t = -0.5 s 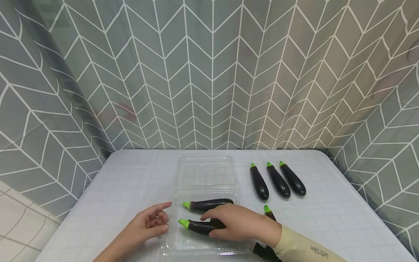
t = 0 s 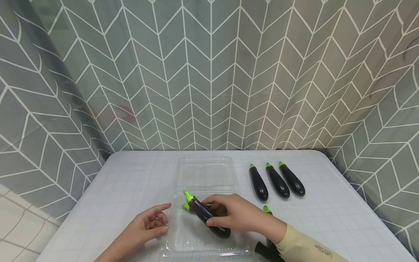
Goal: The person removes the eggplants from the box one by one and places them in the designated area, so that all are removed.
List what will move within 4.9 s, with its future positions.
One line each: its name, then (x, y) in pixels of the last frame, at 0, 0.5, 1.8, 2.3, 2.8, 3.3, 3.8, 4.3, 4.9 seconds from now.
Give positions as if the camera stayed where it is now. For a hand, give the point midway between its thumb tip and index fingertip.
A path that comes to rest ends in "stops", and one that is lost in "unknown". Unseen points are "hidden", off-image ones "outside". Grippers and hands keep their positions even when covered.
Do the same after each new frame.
dark purple eggplant with green stem: (207, 215) (221, 208) (282, 210) (298, 220) (307, 231) (303, 233) stops
right hand: (203, 216) (217, 205) (282, 203) (298, 212) (308, 224) (302, 223) stops

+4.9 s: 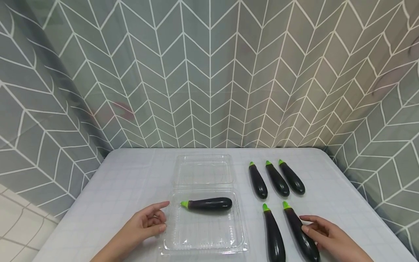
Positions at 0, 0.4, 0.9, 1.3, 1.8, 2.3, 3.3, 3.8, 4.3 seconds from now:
right hand: (303, 225) (304, 225) (304, 225) (306, 223) (301, 205) (271, 191) (227, 195) (215, 199) (208, 204)

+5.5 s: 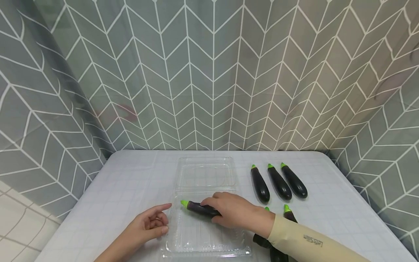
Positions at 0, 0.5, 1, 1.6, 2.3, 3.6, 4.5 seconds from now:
dark purple eggplant with green stem: (206, 211) (211, 197) (225, 189) (247, 190) (275, 195) (312, 213) (320, 228)
right hand: (206, 215) (208, 201) (223, 190) (245, 191) (274, 194) (312, 211) (323, 225)

